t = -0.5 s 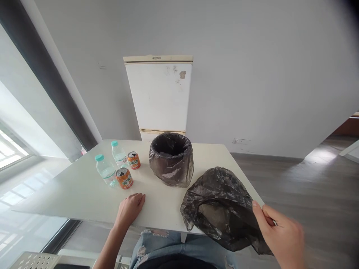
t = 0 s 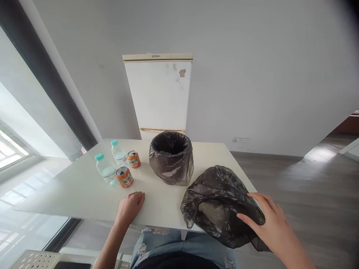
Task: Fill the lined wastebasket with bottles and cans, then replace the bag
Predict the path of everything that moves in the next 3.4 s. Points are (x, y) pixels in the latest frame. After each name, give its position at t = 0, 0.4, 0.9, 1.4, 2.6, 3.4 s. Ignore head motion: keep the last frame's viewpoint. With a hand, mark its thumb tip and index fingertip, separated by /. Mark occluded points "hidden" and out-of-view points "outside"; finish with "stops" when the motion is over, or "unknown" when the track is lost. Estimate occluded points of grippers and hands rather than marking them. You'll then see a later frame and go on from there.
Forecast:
loose black trash bag: (221, 206) (217, 211) (212, 222) (215, 218) (247, 187) (219, 212)
left hand: (142, 194)/(139, 204) (143, 194)/(139, 204) (144, 193)/(140, 201) (143, 193)/(139, 200) (193, 199)/(178, 165) (211, 173)/(212, 180)
right hand: (242, 210)/(247, 200) (227, 222)/(226, 222) (243, 194)/(241, 191) (232, 171)/(232, 174) (221, 159)/(228, 161) (210, 148)/(207, 157)

